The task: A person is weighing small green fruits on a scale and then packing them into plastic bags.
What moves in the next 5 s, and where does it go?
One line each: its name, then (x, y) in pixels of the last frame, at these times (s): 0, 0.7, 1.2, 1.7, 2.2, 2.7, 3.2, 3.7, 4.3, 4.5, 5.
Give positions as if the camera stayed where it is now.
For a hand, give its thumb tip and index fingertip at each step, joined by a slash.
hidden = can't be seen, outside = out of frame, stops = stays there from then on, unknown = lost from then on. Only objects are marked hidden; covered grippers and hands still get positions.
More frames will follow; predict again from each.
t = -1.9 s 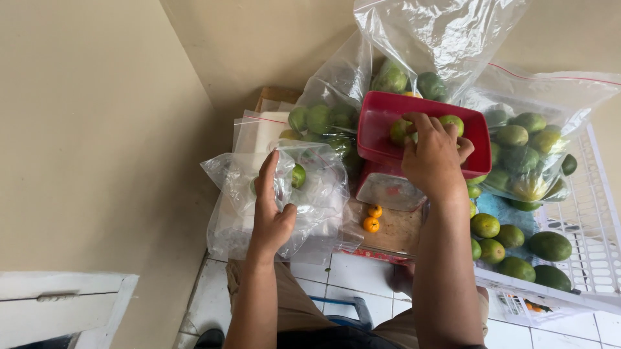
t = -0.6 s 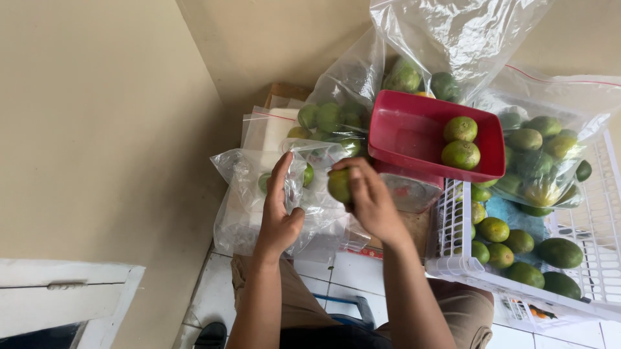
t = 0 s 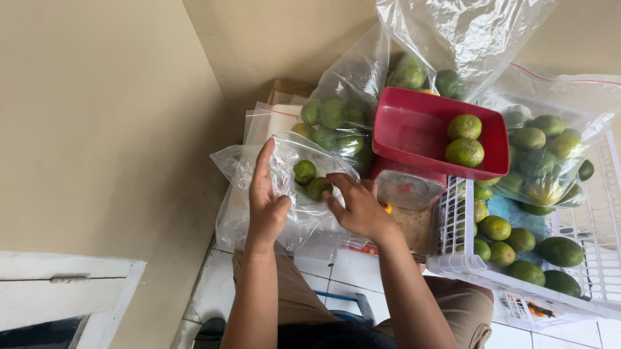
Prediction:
clear plastic bag: (291, 192) (326, 152) (335, 175) (345, 179) (344, 180) (346, 179) (331, 184) (312, 193) (329, 188) (336, 187) (338, 188)
small green citrus fruit: (465, 153) (465, 153) (465, 153) (465, 154) (408, 137) (401, 120) (380, 167) (319, 169) (334, 212) (338, 214) (338, 216)
small green citrus fruit: (465, 128) (465, 128) (465, 128) (465, 128) (465, 128) (465, 128) (465, 128) (465, 128) (465, 128) (465, 128) (428, 141)
left hand: (285, 202)/(270, 140) (291, 172)/(273, 96) (308, 187)/(299, 124) (314, 191)/(309, 127) (314, 192)/(309, 128) (312, 196)/(308, 132) (301, 205)/(296, 141) (286, 220)/(281, 154) (302, 205)/(293, 141) (307, 204)/(298, 138) (310, 206)/(299, 139)
right hand: (328, 201)/(322, 184) (375, 187)/(341, 175) (382, 215)/(360, 170) (454, 161)/(463, 140) (424, 148)/(430, 132) (386, 129)/(413, 110) (400, 147)/(371, 139) (329, 185)/(328, 151) (362, 180)/(352, 154) (415, 158)/(416, 136) (445, 146)/(436, 123)

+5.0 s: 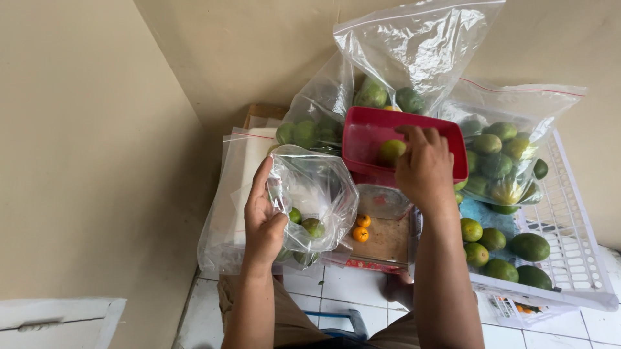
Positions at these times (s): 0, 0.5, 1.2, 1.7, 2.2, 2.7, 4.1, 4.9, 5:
clear plastic bag: (310, 202) (313, 203) (299, 201) (297, 202) (280, 162) (287, 167) (279, 165) (281, 155) (281, 155)
small green citrus fruit: (392, 151) (365, 142) (309, 200) (287, 195) hidden hidden hidden hidden hidden
left hand: (285, 221)/(270, 157) (282, 221)/(269, 159) (275, 229)/(262, 164) (268, 220)/(247, 160) (249, 154)/(215, 102) (261, 174)/(234, 127) (262, 169)/(233, 134) (291, 181)/(282, 153) (335, 186)/(334, 162)
right hand: (408, 155)/(398, 134) (353, 150)/(365, 131) (297, 209)/(301, 192) (302, 237)/(295, 204) (323, 168)/(304, 162) (325, 179)/(304, 170) (304, 193)/(302, 169) (356, 193)/(357, 176) (387, 195)/(388, 176)

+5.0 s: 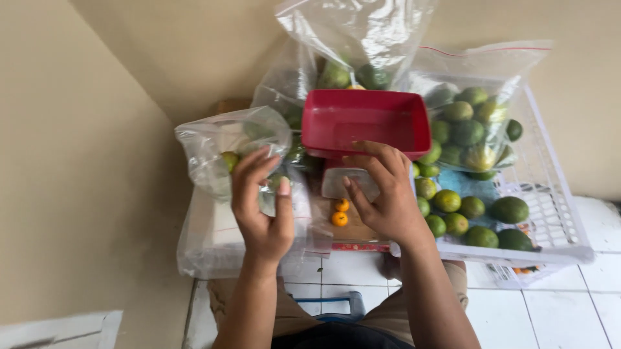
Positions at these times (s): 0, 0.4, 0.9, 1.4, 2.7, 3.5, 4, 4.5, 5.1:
yellow-green citrus fruit: (446, 201) (446, 201) hidden hidden (502, 180) (488, 171) (489, 169) (479, 172) (465, 167)
small green citrus fruit: hidden hidden hidden hidden (463, 162) (424, 184) hidden hidden hidden
left hand: (284, 180)/(279, 155) (426, 197)/(445, 185) (423, 208)/(426, 206) (426, 210)/(426, 197) (456, 152)/(471, 143) (431, 206)/(435, 196) (475, 164)/(467, 165) (472, 164)/(474, 154) (417, 192)/(439, 176)
right hand: (348, 180)/(345, 161) (470, 170)/(463, 156) (440, 216)/(437, 190) (437, 216)/(446, 196) (536, 169)/(494, 165) (466, 183)/(493, 157) (477, 177)/(492, 159) (473, 176)/(481, 154) (466, 173)/(473, 148)

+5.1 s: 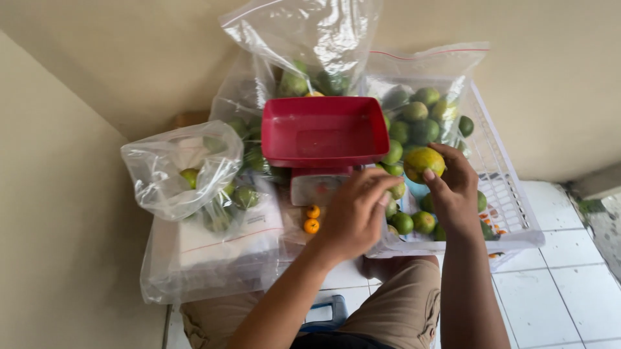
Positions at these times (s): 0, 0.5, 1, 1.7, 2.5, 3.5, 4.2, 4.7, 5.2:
yellow-green citrus fruit: (424, 165) (302, 118) (295, 119) (289, 123) (298, 122) stops
large green citrus fruit: (478, 202) (478, 202) (478, 202) (478, 202) (465, 202) (436, 192) (425, 169) (422, 170) (422, 177)
small green citrus fruit: (435, 199) (435, 199) (435, 199) (435, 199) (435, 199) hidden (429, 204) (452, 189) (440, 197)
left hand: (381, 193)/(399, 175) (290, 159)/(268, 137) (286, 156)/(267, 137) (297, 164)/(275, 143) (425, 207)/(432, 199) (447, 210)/(430, 172) (440, 181)/(421, 150) (408, 162)/(421, 151) (402, 160)/(420, 158)
right hand: (426, 170)/(431, 146) (299, 116)/(305, 102) (287, 116)/(300, 106) (293, 134)/(300, 105) (460, 211)/(461, 187) (447, 185)/(436, 175) (414, 213)/(425, 187) (466, 176)/(439, 173) (428, 203)/(429, 191)

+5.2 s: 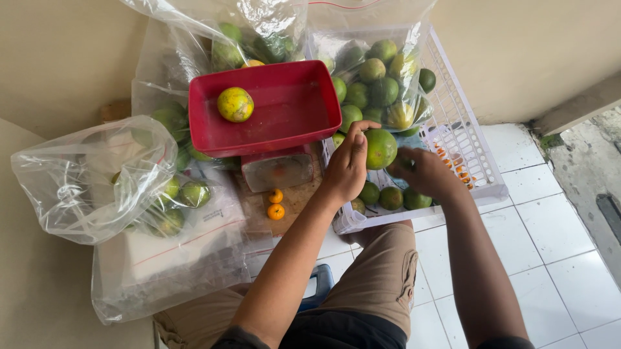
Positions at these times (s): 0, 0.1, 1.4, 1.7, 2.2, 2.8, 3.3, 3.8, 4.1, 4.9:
large green citrus fruit: (378, 148) (378, 149) (390, 148) (391, 150) (304, 125) (238, 126) (229, 127) (235, 128) stops
small green citrus fruit: (404, 163) (397, 177) hidden hidden hidden hidden hidden (393, 168) stops
light green citrus fruit: hidden hidden hidden hidden hidden hidden hidden (334, 172) (334, 172) (378, 154)
left hand: (355, 133)/(376, 127) (357, 135)/(377, 128) (389, 160)/(391, 123) (387, 174)/(386, 130) (259, 160)/(254, 117) (229, 162)/(205, 130) (226, 163)/(205, 134) (293, 189)/(296, 176) (367, 182)/(375, 175) (362, 173)/(358, 163)
right hand: (392, 171)/(392, 158) (389, 182)/(388, 171) (422, 132)/(385, 130) (408, 143)/(394, 124) (298, 145)/(311, 99) (227, 116)/(247, 101) (221, 115)/(230, 100) (329, 93)/(324, 88) (379, 136)/(375, 136) (372, 169)/(377, 144)

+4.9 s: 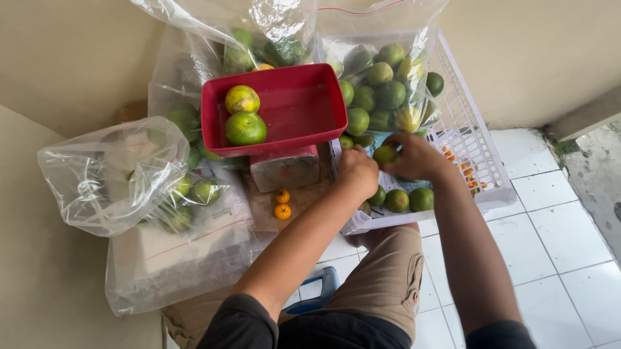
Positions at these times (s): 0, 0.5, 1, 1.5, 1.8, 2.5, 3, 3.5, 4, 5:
light green citrus fruit: (385, 155) (429, 124) (421, 121) (419, 122) (416, 120) (414, 131) (422, 124) (411, 125) (420, 126) (263, 97)
dull green citrus fruit: hidden (395, 141) (382, 121) (380, 126) (382, 122) (381, 128) hidden hidden hidden hidden
left hand: (369, 174)/(366, 165) (393, 126)/(390, 125) (382, 121)/(375, 106) (396, 143)/(372, 110) (390, 131)/(373, 107) (378, 124)/(388, 109) (375, 168)/(373, 162) (367, 171)/(365, 176) (397, 159)/(398, 113) (262, 133)/(239, 107)
right hand: (379, 171)/(385, 146) (448, 113)/(418, 111) (400, 139)/(410, 106) (411, 127)/(414, 107) (405, 134)/(410, 102) (419, 120)/(403, 119) (407, 128)/(414, 111) (396, 136)/(405, 109) (412, 125)/(413, 102) (279, 95)/(287, 75)

